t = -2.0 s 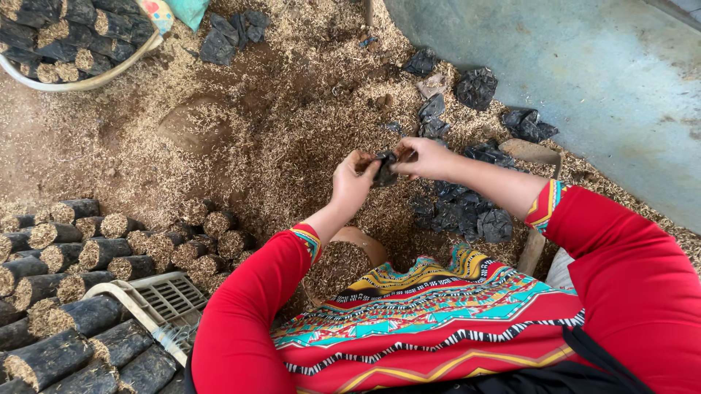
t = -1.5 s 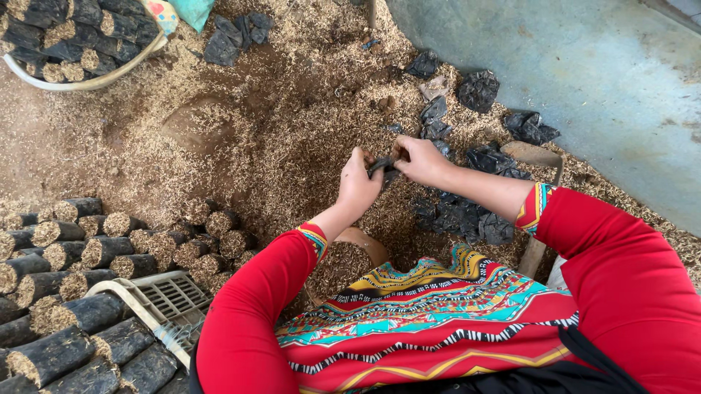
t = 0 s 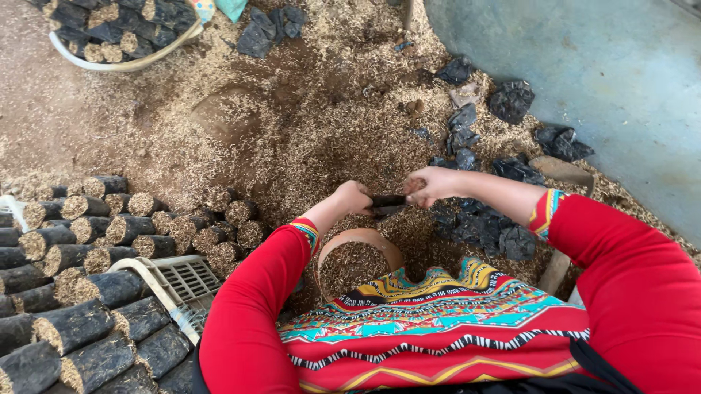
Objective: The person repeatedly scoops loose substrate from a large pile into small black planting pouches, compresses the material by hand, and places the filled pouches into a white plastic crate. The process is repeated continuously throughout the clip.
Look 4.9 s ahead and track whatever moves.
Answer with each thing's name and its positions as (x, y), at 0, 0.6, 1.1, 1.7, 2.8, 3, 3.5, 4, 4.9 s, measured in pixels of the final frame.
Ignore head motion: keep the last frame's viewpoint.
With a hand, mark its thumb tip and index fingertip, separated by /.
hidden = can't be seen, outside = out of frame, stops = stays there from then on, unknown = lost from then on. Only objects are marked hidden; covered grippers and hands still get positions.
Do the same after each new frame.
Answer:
small black plastic planting pouch: (387, 205) (333, 216) hidden hidden hidden hidden hidden hidden hidden
small black plastic planting pouch: hidden hidden hidden (476, 183) (371, 184) (365, 169) (329, 144) (351, 147) (355, 146)
left hand: (366, 211)/(370, 201) (328, 216)/(328, 205) (238, 357)/(231, 347) outside (345, 177)/(343, 159) (348, 157)/(342, 148) (342, 154)/(315, 129) (344, 137)/(342, 133) (350, 140)/(346, 144)
right hand: (410, 200)/(408, 196) (451, 204)/(443, 182) (470, 219)/(451, 203) (481, 193)/(477, 166) (363, 153)/(359, 146) (368, 149)/(366, 138) (337, 137)/(337, 120) (351, 148)/(348, 128) (362, 140)/(371, 133)

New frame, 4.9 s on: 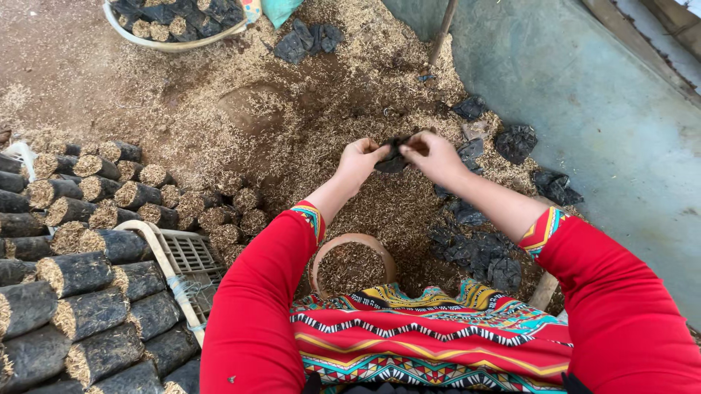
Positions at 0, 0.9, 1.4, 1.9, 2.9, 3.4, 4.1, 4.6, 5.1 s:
small black plastic planting pouch: (392, 155) (385, 156) (389, 168) (393, 171) (367, 203) (367, 203) (366, 204) (356, 199) (354, 199)
left hand: (387, 149)/(383, 153) (372, 169)/(363, 143) (373, 175)/(373, 155) (375, 182)/(396, 171) (357, 199)/(364, 188) (355, 203)/(360, 186) (349, 211)/(360, 191) (348, 204)/(349, 188) (337, 199)/(343, 185)
right hand: (402, 151)/(410, 146) (406, 160)/(409, 153) (407, 166)/(409, 152) (405, 165)/(405, 158) (390, 194)/(386, 190) (388, 204)/(378, 194) (395, 223)/(389, 208) (363, 205)/(359, 188) (386, 192)/(380, 166)

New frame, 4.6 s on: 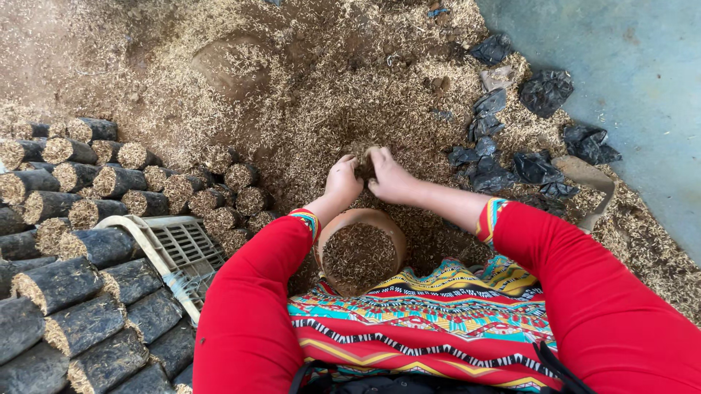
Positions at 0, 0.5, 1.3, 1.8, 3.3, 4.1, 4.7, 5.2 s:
small black plastic planting pouch: (365, 171) (363, 172) (366, 175) (357, 171) (358, 168) (356, 189) (357, 182) (351, 196)
left hand: (357, 177)/(357, 159) (344, 173)/(350, 156) (349, 183)/(359, 160) (343, 176)/(347, 156) (342, 179)/(350, 159) (351, 196)/(355, 183) (344, 180)/(335, 170) (348, 185)/(346, 197)
right hand: (373, 181)/(369, 161) (398, 161)/(391, 132) (379, 178)/(378, 172) (376, 154)/(366, 154) (362, 179)/(365, 152) (420, 169)/(394, 145) (392, 180)/(386, 173) (362, 204)/(354, 176)

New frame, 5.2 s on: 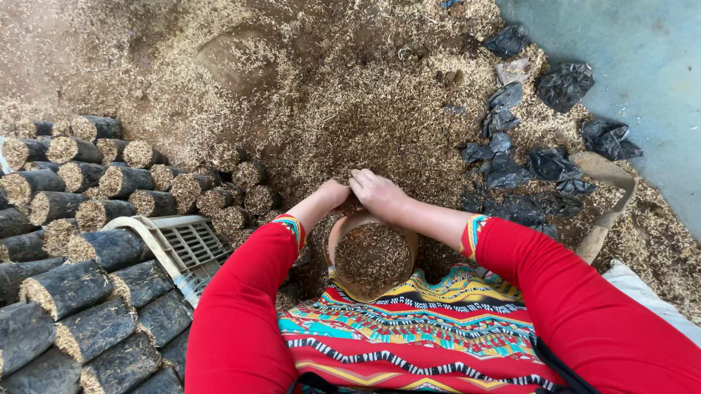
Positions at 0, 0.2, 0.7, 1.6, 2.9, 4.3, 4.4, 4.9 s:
left hand: (350, 187)/(348, 198) (349, 189)/(346, 200) (348, 173)/(331, 177) (350, 190)/(349, 198) (342, 178)/(340, 175) (349, 192)/(344, 201) (346, 184)/(332, 189) (344, 175)/(337, 170)
right hand: (363, 208)/(355, 179) (360, 183)/(362, 179) (404, 198)/(389, 189) (363, 187)/(343, 182) (370, 177)/(354, 176) (363, 191)/(352, 191) (364, 181)/(353, 179) (357, 170)/(362, 161)

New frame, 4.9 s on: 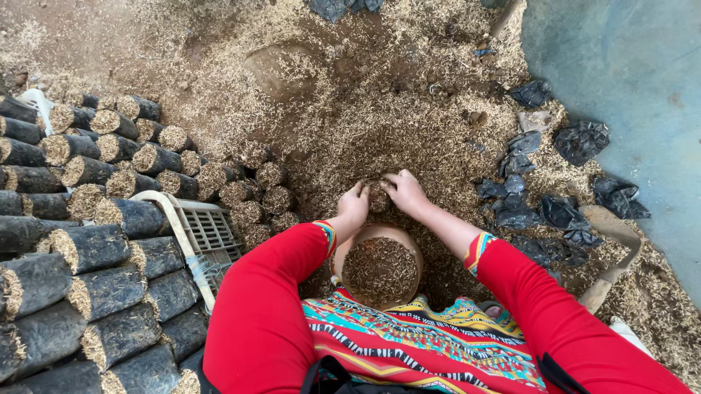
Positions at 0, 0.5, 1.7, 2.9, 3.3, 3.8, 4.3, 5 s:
small black plastic planting pouch: (378, 198) (388, 207) (383, 205) (377, 199) (368, 201) (368, 206) (284, 301) (340, 335)
left hand: (367, 187)/(360, 181) (376, 204)/(378, 191) (368, 212)/(376, 195) (367, 193)/(356, 206) (358, 203)/(356, 211) (350, 211)/(353, 218) (266, 318)/(274, 324) (332, 343)/(336, 350)
right hand: (382, 184)/(386, 176) (411, 220)/(402, 200) (390, 197)/(381, 188) (382, 182)/(382, 173) (376, 187)/(377, 182) (379, 208)/(390, 203) (506, 210)/(499, 198) (555, 238)/(548, 220)

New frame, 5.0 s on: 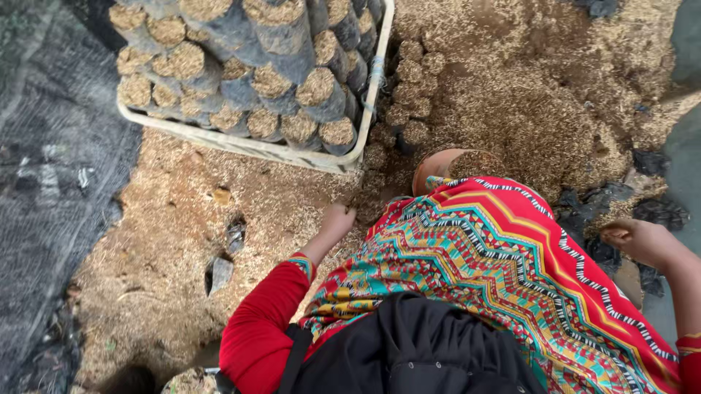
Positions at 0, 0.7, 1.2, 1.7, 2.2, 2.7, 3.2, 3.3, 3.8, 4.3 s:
small black plastic planting pouch: (363, 210) (379, 192) (375, 192) hidden hidden hidden hidden hidden hidden hidden
small black plastic planting pouch: hidden hidden hidden hidden (579, 249) (599, 232) (608, 188) (609, 188) (604, 182) (600, 183)
left hand: (353, 210)/(348, 219) (401, 173)/(399, 181) (398, 169)/(400, 179) (417, 155)/(417, 170) (555, 147)/(553, 146) (551, 211)/(545, 212) (608, 189)/(600, 186) (613, 180)/(607, 182) (606, 181)/(599, 181) (606, 172)/(616, 152)
right hand: (599, 238)/(600, 228) (591, 253)/(588, 244) (588, 256)/(583, 248) (608, 259)/(620, 268) (582, 266)/(591, 252) (595, 241)/(592, 234) (615, 204)/(613, 192) (611, 204)/(608, 195) (605, 196)/(611, 190) (602, 199)/(597, 197)

